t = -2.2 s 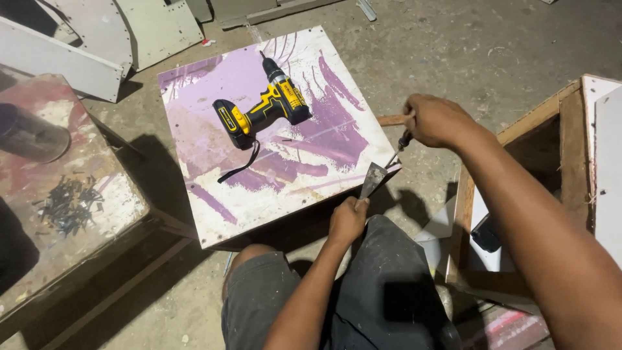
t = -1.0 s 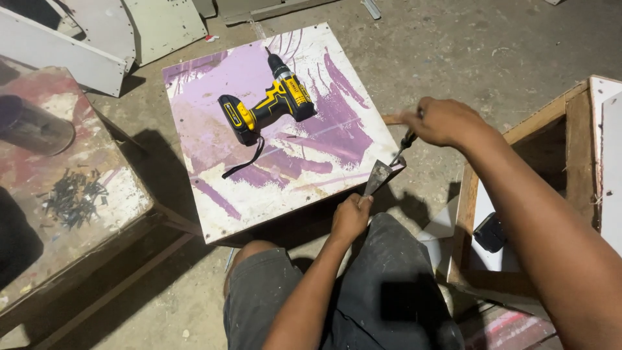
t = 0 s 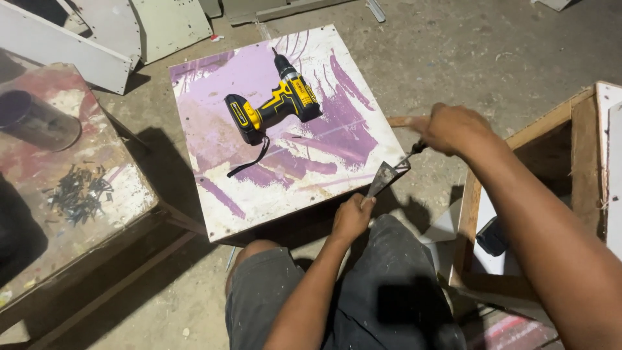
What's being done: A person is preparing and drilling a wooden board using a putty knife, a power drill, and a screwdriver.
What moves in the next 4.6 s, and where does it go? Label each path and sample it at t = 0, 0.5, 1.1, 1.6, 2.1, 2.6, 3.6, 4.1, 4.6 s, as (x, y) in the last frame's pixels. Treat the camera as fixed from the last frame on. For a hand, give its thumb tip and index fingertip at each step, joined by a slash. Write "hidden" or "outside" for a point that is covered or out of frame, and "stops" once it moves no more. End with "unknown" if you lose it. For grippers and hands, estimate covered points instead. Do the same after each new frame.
black and yellow screwdriver: (417, 148) (418, 148) (410, 123) (287, 173) (293, 157) stops
putty knife with wooden handle: (376, 187) (376, 187) (296, 167) (264, 178) (263, 175) (265, 172) (259, 171) (261, 170) (270, 171)
left hand: (370, 200)/(366, 206) (372, 201)/(366, 207) (288, 177)/(280, 175) (263, 191)/(251, 181) (276, 178)/(261, 167) stops
right hand: (416, 125)/(439, 126) (427, 125)/(434, 120) (417, 123)/(419, 113) (311, 187)/(312, 178) (396, 173)/(408, 170) (403, 177)/(405, 169) (402, 180)/(402, 177) (400, 174)/(403, 173) (406, 169)/(408, 169)

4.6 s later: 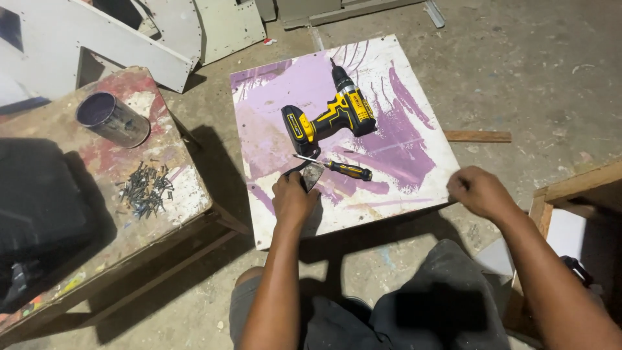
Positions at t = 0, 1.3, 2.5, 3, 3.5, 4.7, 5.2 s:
putty knife with wooden handle: (307, 181) (463, 217) (453, 225) (453, 197) (495, 182) (484, 186) (469, 213)
left hand: (314, 192)/(300, 178) (396, 192)/(397, 200) (399, 201)/(399, 207) (395, 199)/(398, 204) (396, 200)/(400, 206) stops
right hand: (453, 188)/(455, 188) (448, 194)/(455, 196) (443, 197)/(443, 204) (454, 203)/(453, 200) (461, 197)/(450, 190) (455, 196)/(451, 194) (452, 195)/(457, 194)

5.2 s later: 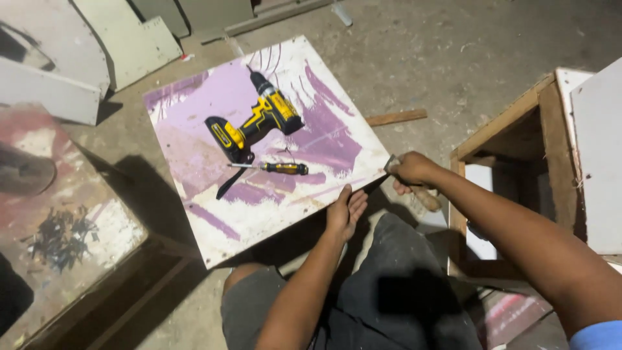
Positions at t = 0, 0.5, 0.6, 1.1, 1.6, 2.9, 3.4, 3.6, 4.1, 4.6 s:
putty knife with wooden handle: (410, 182) (384, 166) (385, 166) (387, 172) (406, 200) (411, 189) (404, 233) (402, 238) (401, 234) hidden
left hand: (347, 184)/(352, 190) (346, 184)/(350, 190) (346, 184)/(351, 190) (346, 187)/(350, 193) (347, 185)/(351, 190) (347, 181)/(354, 186) (382, 192)/(384, 172) (367, 187)/(357, 165) (367, 193)/(360, 180) (261, 176)/(257, 170)
right hand: (393, 168)/(398, 167) (391, 166)/(393, 165) (385, 171)/(394, 175) (385, 176)/(391, 184) (387, 176)/(391, 179) (402, 160)/(397, 160) (416, 196)/(398, 201) (411, 199)/(395, 205) (421, 194)/(392, 201) (308, 134)/(322, 119)

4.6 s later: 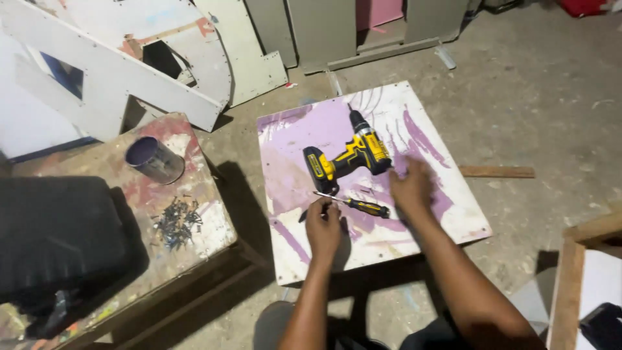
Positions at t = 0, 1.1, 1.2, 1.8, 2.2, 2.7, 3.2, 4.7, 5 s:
yellow and black cordless drill: (356, 153) (514, 149) (544, 168) (619, 291) (554, 314) (545, 316) (505, 343) (528, 215) (508, 204)
left hand: (337, 208)/(334, 202) (367, 188)/(369, 186) (366, 186)/(370, 181) (367, 188)/(364, 184) (450, 207)/(454, 203) (459, 213)/(464, 217) (464, 242)/(469, 248) (402, 230)/(410, 232) (404, 226)/(406, 232)
right hand: (388, 174)/(405, 161) (502, 161)/(487, 154) (533, 186)/(520, 164) (583, 298)/(573, 284) (520, 319)/(524, 313) (520, 322)/(524, 316) outside/(512, 323) (534, 250)/(535, 245) (513, 235)/(517, 227)

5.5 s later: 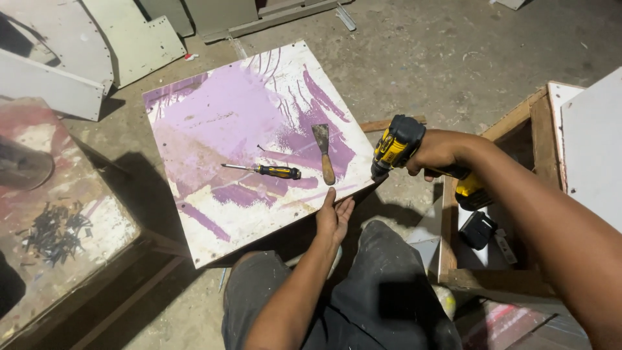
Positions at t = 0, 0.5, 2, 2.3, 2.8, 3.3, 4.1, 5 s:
yellow and black cordless drill: (408, 146) (413, 146) (400, 148) (399, 148) (391, 155) (376, 160) (441, 145) (424, 115)
left hand: (331, 188)/(336, 193) (350, 176)/(355, 178) (353, 178)/(355, 184) (353, 179)/(354, 185) (351, 179)/(351, 187) (350, 176)/(351, 183) (353, 177)/(352, 187) (350, 174)/(367, 186)
right hand: (412, 172)/(410, 167) (412, 173)/(409, 165) (402, 173)/(406, 170) (402, 175)/(408, 172) (400, 179)/(401, 177) (388, 187)/(386, 181) (426, 168)/(426, 156) (405, 130)/(408, 122)

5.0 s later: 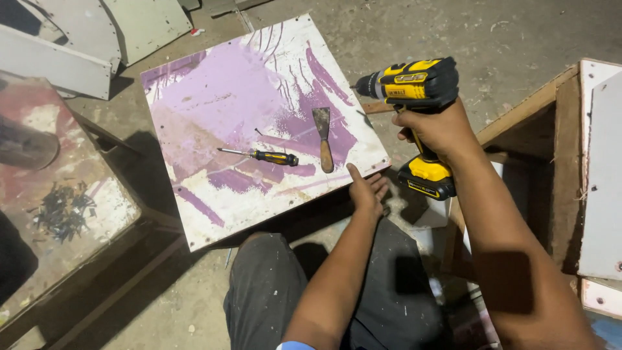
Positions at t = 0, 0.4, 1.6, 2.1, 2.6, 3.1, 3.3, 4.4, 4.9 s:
yellow and black cordless drill: (420, 102) (416, 104) (438, 140) (414, 141) (412, 131) (414, 125) (416, 130) (423, 133) (432, 128)
left hand: (346, 162)/(366, 174) (367, 165)/(371, 173) (325, 179)/(332, 186) (323, 181)/(330, 187) (324, 179)/(335, 188) (323, 179)/(339, 188) (323, 179)/(337, 185) (324, 181)/(343, 189) (324, 179)/(342, 189)
right hand: (399, 119)/(403, 109) (395, 123)/(401, 113) (424, 165)/(432, 156) (420, 166)/(432, 156) (405, 161)/(428, 136) (409, 154)/(416, 142) (413, 157)/(423, 152) (421, 159)/(431, 154) (428, 159)/(428, 148)

